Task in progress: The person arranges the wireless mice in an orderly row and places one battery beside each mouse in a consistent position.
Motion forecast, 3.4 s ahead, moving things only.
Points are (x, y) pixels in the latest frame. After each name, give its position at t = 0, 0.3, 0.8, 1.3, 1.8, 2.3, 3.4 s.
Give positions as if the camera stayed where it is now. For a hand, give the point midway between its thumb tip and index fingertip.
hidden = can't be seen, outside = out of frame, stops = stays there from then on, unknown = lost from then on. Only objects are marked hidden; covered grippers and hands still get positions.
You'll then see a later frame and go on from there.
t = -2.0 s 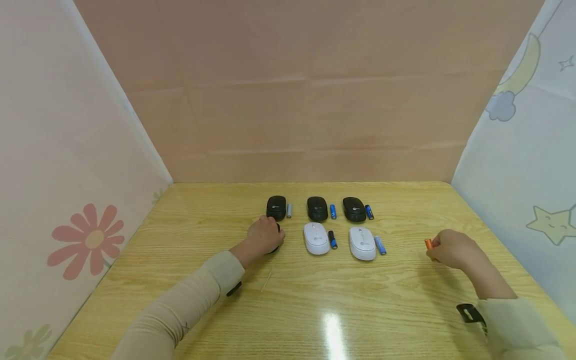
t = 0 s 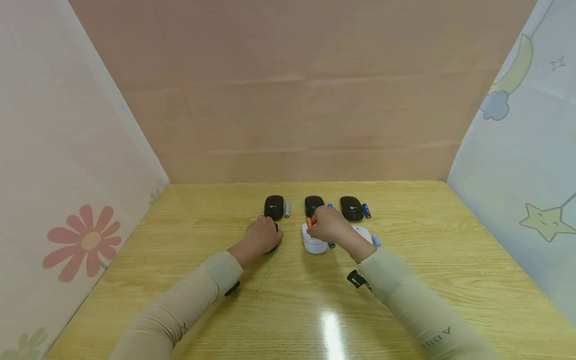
orange battery: (310, 223) (294, 226) (285, 231) hidden hidden hidden hidden
right hand: (315, 237) (303, 238) (294, 240) stops

